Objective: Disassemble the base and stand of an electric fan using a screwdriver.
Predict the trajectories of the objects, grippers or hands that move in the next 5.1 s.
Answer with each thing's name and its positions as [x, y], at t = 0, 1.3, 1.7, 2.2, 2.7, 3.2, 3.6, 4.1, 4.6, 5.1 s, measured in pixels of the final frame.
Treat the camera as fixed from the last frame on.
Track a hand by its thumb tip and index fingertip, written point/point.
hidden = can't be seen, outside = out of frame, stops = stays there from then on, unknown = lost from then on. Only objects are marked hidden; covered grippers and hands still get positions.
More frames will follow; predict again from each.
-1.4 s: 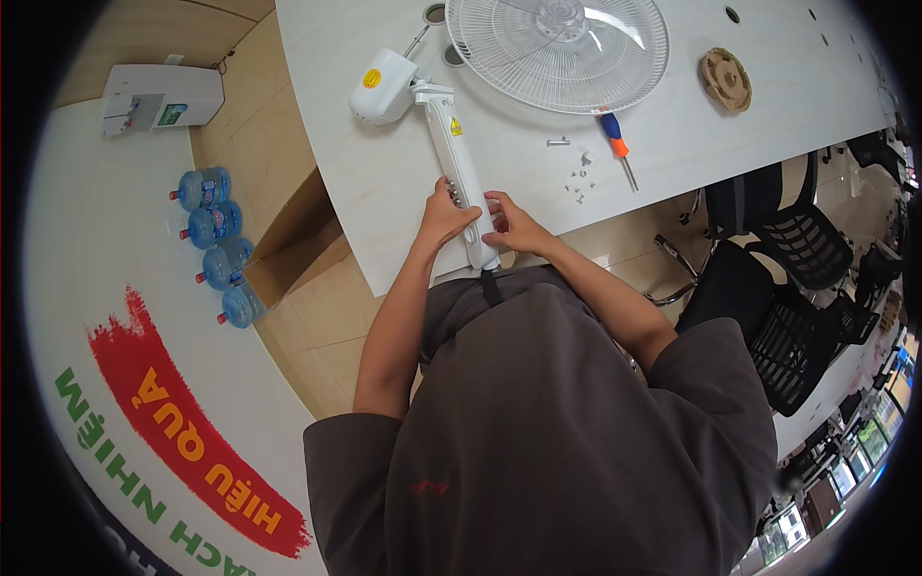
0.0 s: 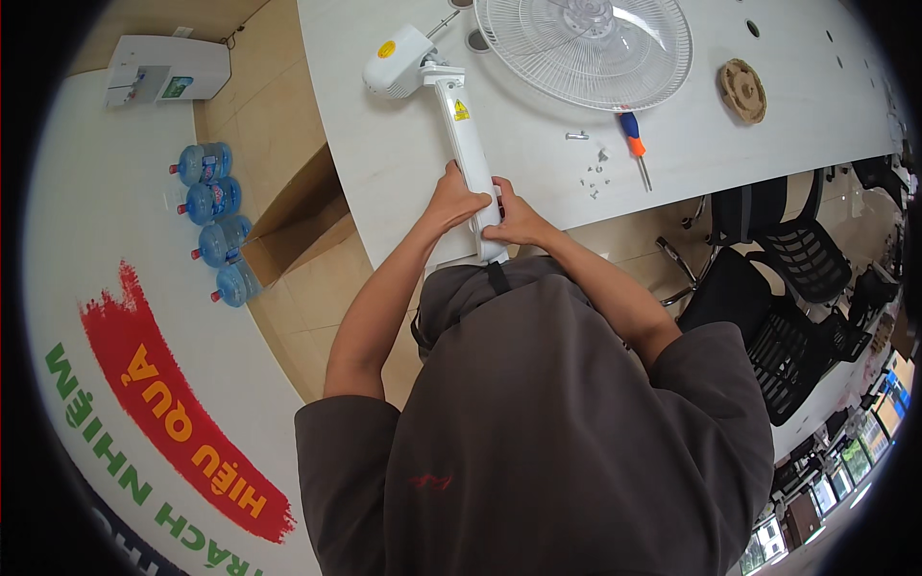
white fan control column with motor head: [464, 138] [472, 127] [465, 133] [423, 114] [395, 105] [382, 106] [375, 83] [390, 58] [398, 41] [365, 78]
left hand: [486, 196]/[465, 162] [456, 236]/[480, 203] [427, 231]/[447, 185] [340, 218]/[348, 181] [295, 230]/[304, 193] [270, 235]/[283, 203] [233, 211]/[247, 180] [216, 135]/[242, 110] [195, 86]/[224, 68] [215, 188]/[235, 160]
right hand: [485, 232]/[487, 181] [505, 162]/[472, 162] [460, 168]/[445, 172] [382, 167]/[418, 160] [343, 182]/[398, 156] [358, 177]/[381, 153] [378, 158]/[375, 128] [357, 121]/[329, 125] [343, 65]/[304, 69] [305, 178]/[340, 120]

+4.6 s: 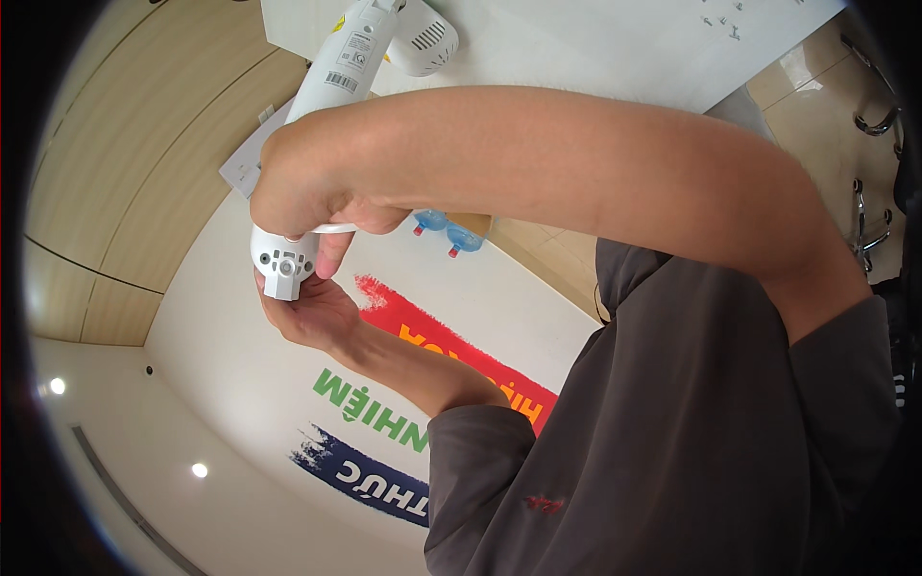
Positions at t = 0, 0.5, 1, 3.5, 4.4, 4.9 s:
white fan control column with motor head: [334, 84] [368, 106] [447, 104] [552, 66] [534, 58] [520, 54]
left hand: [257, 286]/[263, 242] [341, 282]/[345, 243] [463, 243]/[466, 219] [603, 216]/[572, 185] [608, 201]/[586, 163] [606, 195]/[594, 162]
right hand: [284, 239]/[281, 242] [376, 263]/[372, 180] [492, 239]/[486, 171] [604, 185]/[592, 122] [595, 157]/[584, 87] [621, 156]/[588, 98]

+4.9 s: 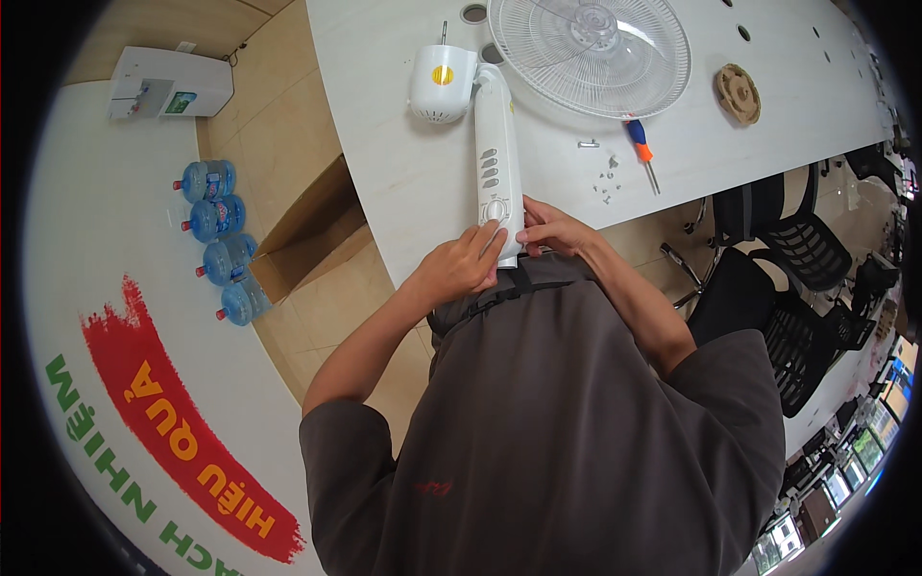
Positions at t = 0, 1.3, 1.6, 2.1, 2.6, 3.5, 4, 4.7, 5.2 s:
left hand: [487, 263]/[501, 228] [494, 263]/[501, 222] [500, 257]/[504, 222] [501, 257]/[496, 222] [506, 233]/[488, 203] [512, 216]/[500, 219] [509, 218]/[495, 220] [505, 218]/[483, 226] [502, 222]/[474, 224]
right hand: [517, 235]/[498, 197] [506, 234]/[510, 206] [504, 228]/[513, 204] [505, 230]/[518, 202] [509, 232]/[520, 201] [514, 237]/[522, 208] [493, 179]/[489, 164] [498, 177]/[488, 162] [506, 175]/[484, 168]

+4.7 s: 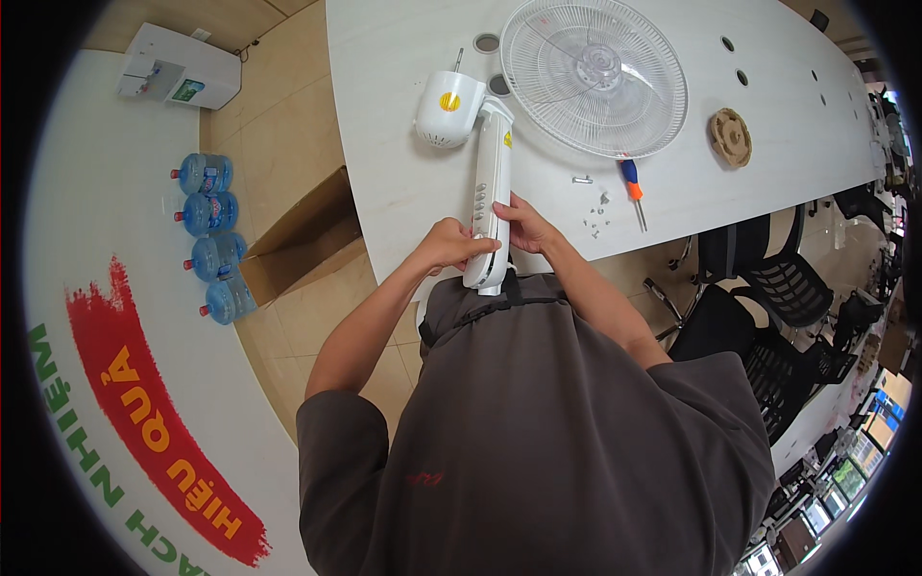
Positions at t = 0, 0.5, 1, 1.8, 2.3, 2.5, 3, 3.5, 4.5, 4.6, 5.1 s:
white fan control column with motor head: [493, 170] [490, 173] [495, 173] [493, 190] [497, 192] [498, 193] [501, 192] [506, 188] [514, 184] [514, 186] [524, 186]
left hand: [496, 246]/[474, 251] [492, 250]/[465, 249] [455, 233]/[496, 236] [508, 249]/[497, 239] [519, 247]/[527, 243] [519, 248]/[524, 243] [528, 256]/[525, 244] [532, 257]/[523, 243] [544, 254]/[515, 239] [542, 255]/[513, 240] [546, 261]/[517, 242]
right hand: [492, 205]/[483, 190] [500, 204]/[479, 195] [513, 204]/[492, 199] [519, 285]/[514, 237] [538, 279]/[524, 241] [535, 280]/[521, 243] [533, 284]/[527, 246] [541, 280]/[547, 244] [568, 277]/[557, 237] [572, 277]/[559, 241] [579, 274]/[571, 247]

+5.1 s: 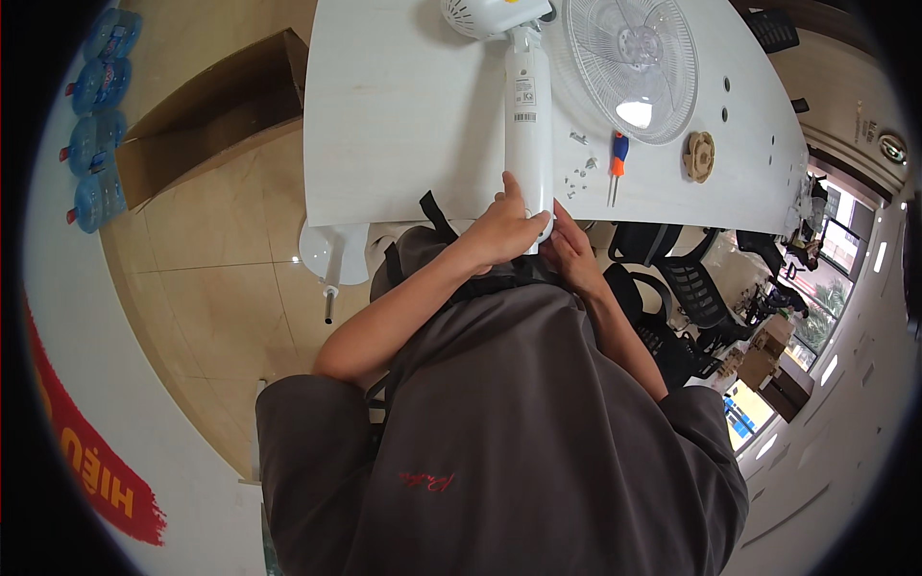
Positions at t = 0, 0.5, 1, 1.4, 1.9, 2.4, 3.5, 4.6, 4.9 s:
white fan control column with motor head: [529, 122] [529, 124] [525, 118] [507, 115] [483, 119] stops
left hand: [546, 214]/[500, 179] [548, 211]/[508, 180] [540, 201]/[499, 178] [521, 207]/[482, 184] [488, 224]/[452, 196] [493, 231]/[467, 200] [498, 230]/[466, 198] [493, 224]/[468, 203] [492, 223]/[469, 202]
right hand: [552, 232]/[546, 201] [546, 233]/[543, 204] [541, 233]/[539, 201] [525, 230]/[518, 205] [515, 81]/[514, 66] [515, 81]/[511, 62] [512, 54]/[495, 54] [499, 60]/[498, 56] [503, 58]/[499, 52]

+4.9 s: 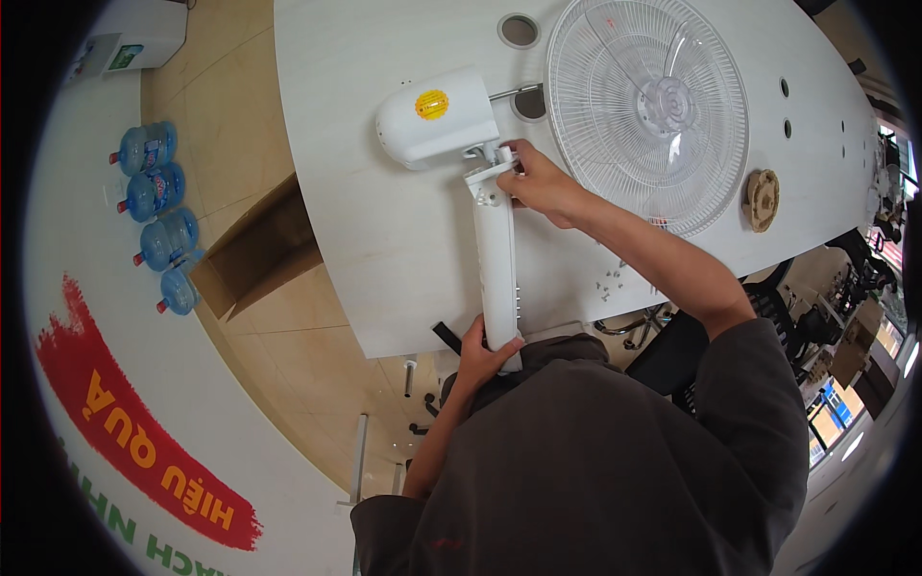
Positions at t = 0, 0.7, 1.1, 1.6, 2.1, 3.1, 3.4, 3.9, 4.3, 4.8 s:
white fan control column with motor head: [496, 248] [492, 254] [494, 251] [507, 239] [511, 236] [489, 241] stops
left hand: [521, 341]/[503, 315] [518, 340]/[504, 315] [520, 340]/[504, 314] [535, 332]/[483, 310] [532, 333]/[483, 309] [522, 337]/[499, 309] [525, 336]/[498, 305] [462, 258]/[511, 242] [464, 247]/[504, 245] [461, 239]/[507, 242]
right hand: [496, 182]/[500, 158] [496, 213]/[518, 146] [499, 208]/[514, 148] [519, 183]/[493, 165] [534, 174]/[492, 167] [484, 232]/[497, 181] [484, 221]/[493, 172] [468, 211]/[507, 170] [464, 210]/[510, 173] [465, 207]/[514, 174]

